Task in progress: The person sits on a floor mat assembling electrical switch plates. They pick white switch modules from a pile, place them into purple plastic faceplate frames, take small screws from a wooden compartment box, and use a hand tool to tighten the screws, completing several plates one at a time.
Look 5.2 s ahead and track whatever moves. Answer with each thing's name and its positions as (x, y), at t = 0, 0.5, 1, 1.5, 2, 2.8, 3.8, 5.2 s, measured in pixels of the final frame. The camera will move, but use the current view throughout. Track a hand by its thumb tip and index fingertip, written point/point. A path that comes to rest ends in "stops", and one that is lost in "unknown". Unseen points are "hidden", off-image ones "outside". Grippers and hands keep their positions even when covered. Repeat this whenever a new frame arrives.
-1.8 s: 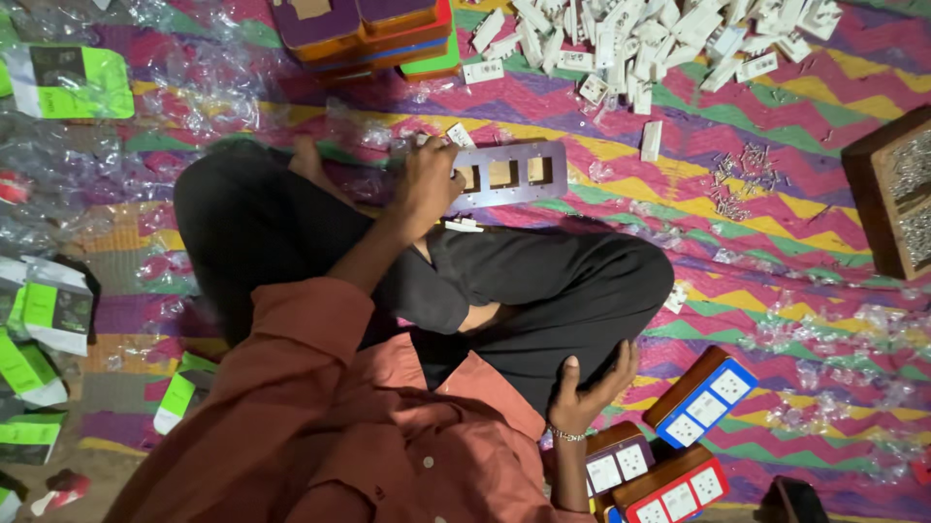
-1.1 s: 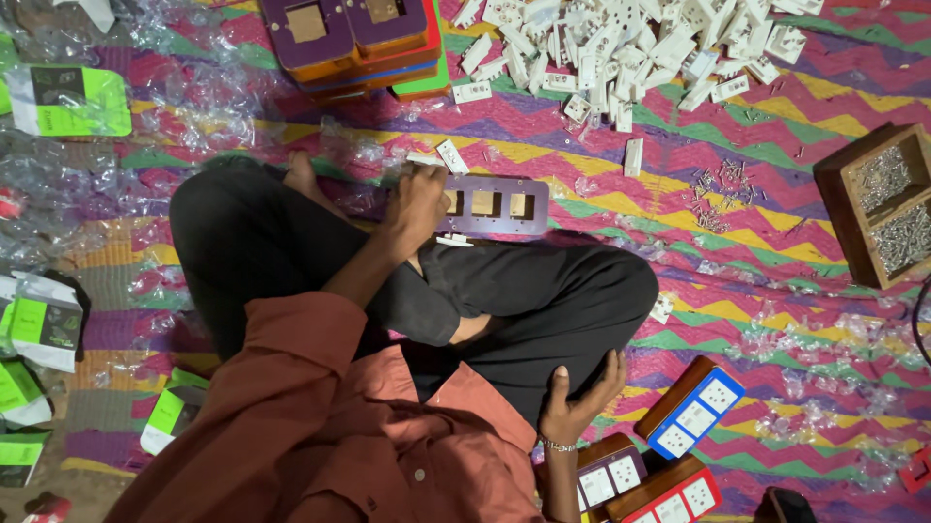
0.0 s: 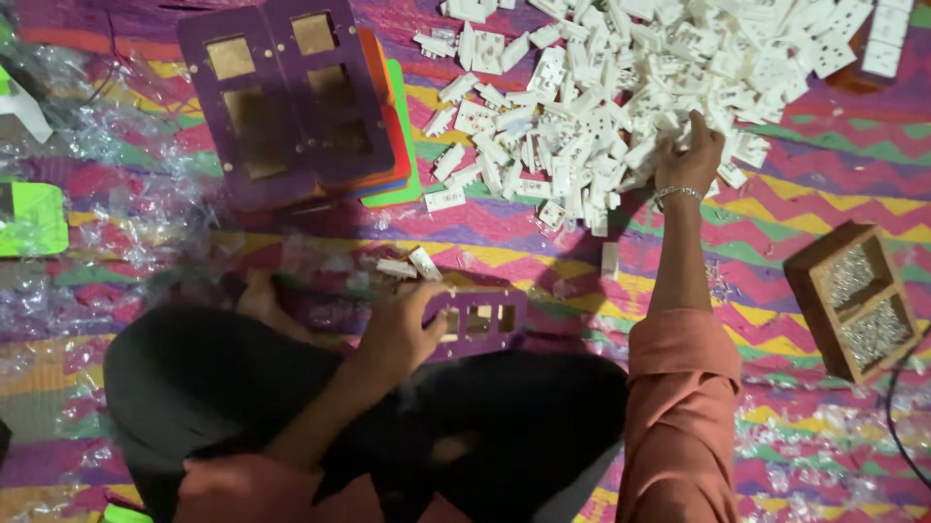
purple faceplate with three cutouts: (471, 321) (480, 333) (471, 293) (457, 245) (476, 246) (488, 268) (466, 336) (473, 334)
white square socket module: hidden (690, 159) (570, 249) (458, 272) (448, 279) (454, 291) (421, 335) (429, 326)
left hand: (448, 315)/(447, 283) (462, 308)/(469, 302) (415, 265)/(424, 259) (394, 259)/(404, 250) (420, 272)/(431, 269) (446, 291)/(440, 267) (421, 332)/(432, 304) (432, 325)/(438, 302)
right hand: (668, 126)/(691, 102) (714, 165)/(704, 174) (587, 265)/(575, 256) (476, 293)/(470, 288) (458, 294)/(457, 301) (450, 307)/(452, 309) (672, 362)/(671, 357) (698, 265)/(702, 264)

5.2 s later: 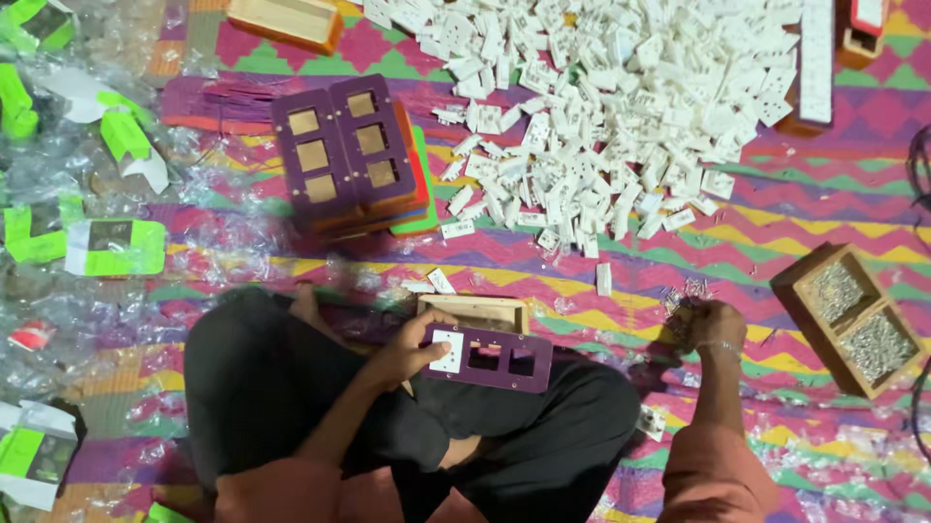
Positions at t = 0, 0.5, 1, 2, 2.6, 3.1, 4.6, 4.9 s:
purple faceplate with three cutouts: (487, 357) (490, 353) (493, 353) (485, 361) (488, 347) (497, 347) (385, 390) (384, 387)
white square socket module: (447, 350) (453, 342) (462, 344) (464, 349) (464, 350) (465, 345) (419, 354) (423, 353)
left hand: (449, 348)/(455, 328) (456, 341)/(463, 320) (464, 342)/(473, 318) (467, 348)/(474, 321) (478, 342)/(481, 319) (468, 341)/(477, 317) (408, 325)/(429, 335) (412, 333)/(435, 337)
right hand: (698, 296)/(702, 296) (673, 282)/(677, 278) (526, 324)/(529, 314) (480, 348)/(483, 335) (471, 342)/(474, 332) (466, 335)/(478, 321) (697, 330)/(704, 323) (699, 323)/(707, 318)

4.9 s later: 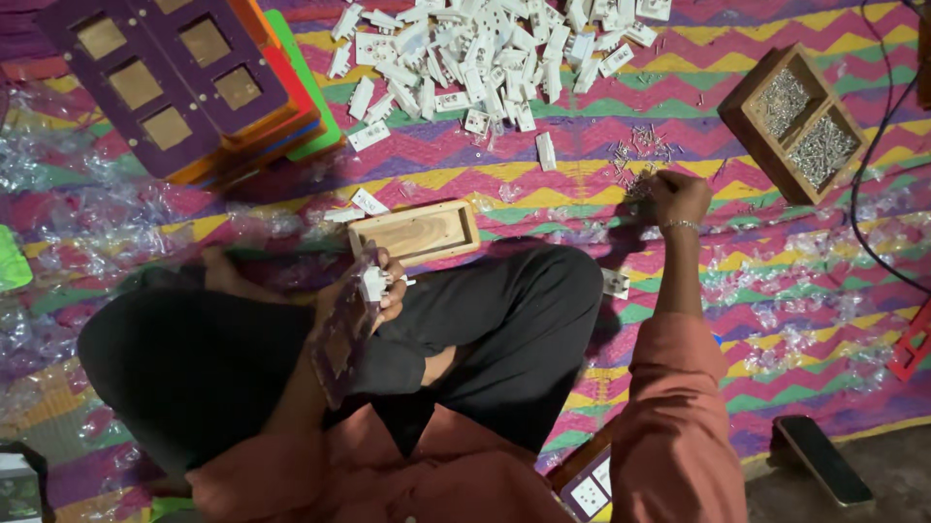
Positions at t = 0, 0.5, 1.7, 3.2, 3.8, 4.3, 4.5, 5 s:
purple faceplate with three cutouts: (343, 328) (391, 304) (421, 305) (422, 313) (428, 317) (434, 314) (430, 300) (429, 297)
white square socket module: (374, 283) (391, 267) (410, 260) (405, 271) (411, 278) (419, 279) (418, 271) (412, 264)
left hand: (356, 266)/(382, 262) (373, 248)/(392, 246) (387, 246)/(407, 231) (401, 256)/(415, 238) (391, 264)/(421, 241) (409, 256)/(427, 244) (413, 253)/(428, 241) (401, 240)/(420, 239)
right hand: (651, 172)/(658, 165) (618, 152)/(652, 162) (413, 253)/(405, 241) (415, 256)/(416, 259) (426, 238)/(432, 262) (428, 233)/(439, 257) (424, 237)/(426, 253) (430, 240)/(425, 253)

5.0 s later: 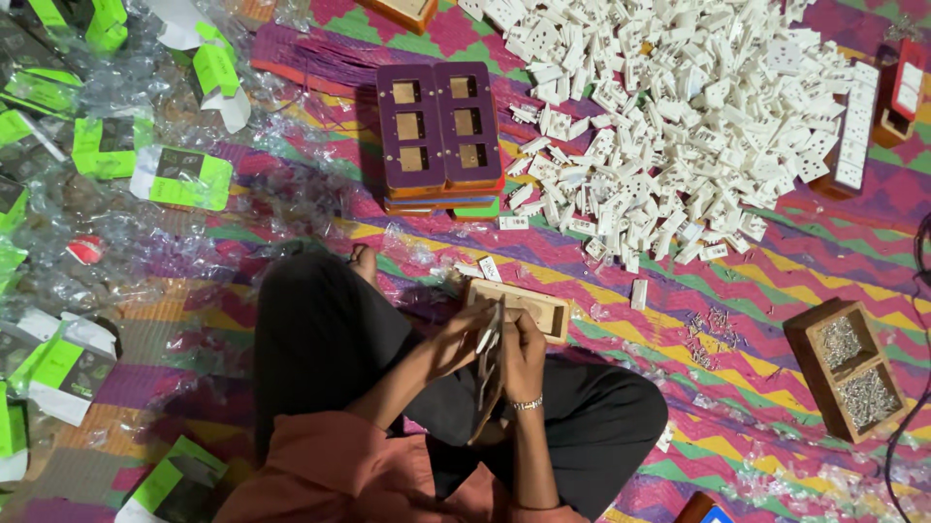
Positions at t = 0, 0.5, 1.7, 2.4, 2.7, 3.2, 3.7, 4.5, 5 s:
purple faceplate with three cutouts: (489, 370) (499, 363) (511, 375) (497, 370) (496, 367) (488, 370) (501, 364) (533, 374) (511, 259)
white square socket module: (487, 336) (492, 337) (495, 347) (492, 338) (489, 335) (486, 335) (491, 335) (500, 340) (486, 299)
left hand: (489, 311)/(501, 319) (489, 319)/(504, 316) (495, 318)/(502, 324) (490, 314)/(498, 317) (488, 316)/(496, 324) (487, 311)/(501, 316) (490, 315)/(496, 323) (501, 325)/(507, 303) (482, 292)/(476, 280)
right hand: (512, 322)/(502, 331) (512, 316)/(502, 327) (513, 317)/(503, 331) (512, 315)/(501, 329) (509, 319)/(496, 324) (512, 322)/(499, 327) (506, 318)/(499, 328) (525, 328)/(511, 331) (554, 324)/(519, 311)

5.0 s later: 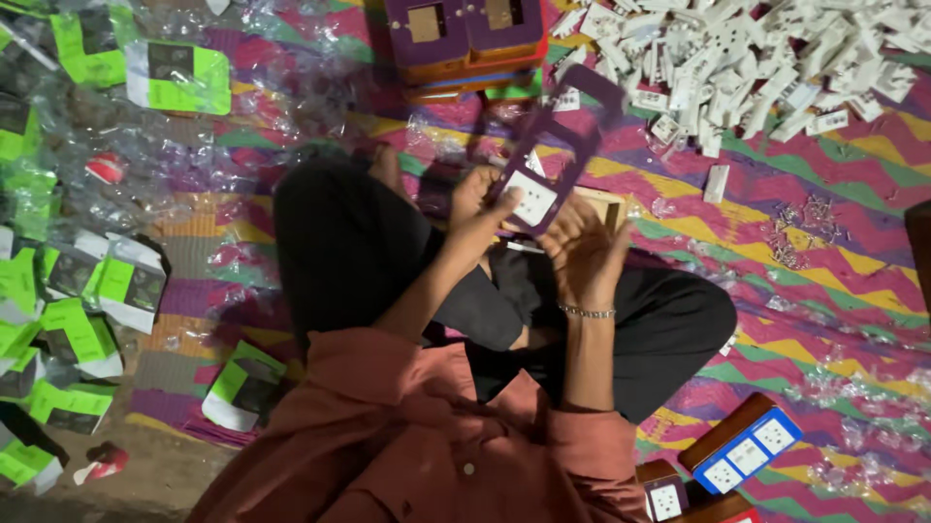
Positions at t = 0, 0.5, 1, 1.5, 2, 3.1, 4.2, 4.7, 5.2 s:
purple faceplate with three cutouts: (557, 148) (532, 175) (517, 181) (519, 173) (537, 172) (556, 175) (541, 171) (523, 189) (523, 187)
white square socket module: (528, 198) (517, 227) (505, 223) (514, 221) (530, 222) (538, 222) (527, 223) (512, 238) (511, 238)
left hand: (524, 189)/(516, 176) (527, 241)/(526, 199) (521, 231)/(509, 203) (527, 226)/(514, 188) (538, 230)/(529, 190) (551, 235)/(545, 198) (530, 217)/(534, 173) (509, 236)/(512, 185) (508, 237)/(512, 182)
right hand: (606, 224)/(566, 210) (691, 234)/(688, 227) (787, 221)/(795, 216) (781, 203)/(801, 207) (606, 237)/(622, 230) (553, 235)/(564, 232) (630, 243)/(630, 231) (797, 236)/(802, 238) (793, 232)/(801, 227)

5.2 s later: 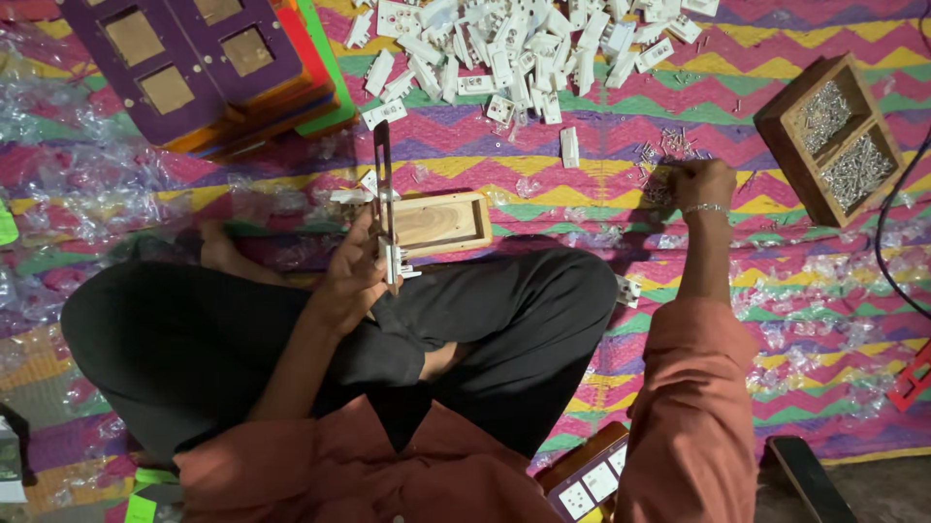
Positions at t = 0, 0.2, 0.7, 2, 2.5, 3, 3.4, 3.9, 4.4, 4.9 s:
purple faceplate with three cutouts: (387, 208) (386, 205) (400, 204) (425, 191) (426, 193) (414, 193) (435, 205) (420, 196) (420, 195) (420, 187)
white square socket module: (393, 263) (393, 262) (406, 255) (425, 245) (425, 245) (416, 245) (432, 253) (424, 238) stops
left hand: (383, 266)/(379, 202) (384, 266)/(378, 201) (396, 259)/(389, 193) (414, 249)/(413, 193) (417, 249)/(415, 196) (409, 248)/(406, 197) (428, 257)/(419, 202) (425, 245)/(421, 205) (423, 241)/(424, 205) (429, 237)/(425, 200)
right hand: (672, 161)/(678, 153) (668, 161)/(678, 155) (691, 140)/(689, 136) (431, 253)/(435, 246) (432, 246)/(433, 239) (422, 251)/(425, 244) (445, 230)/(443, 230) (439, 230)/(431, 217) stops

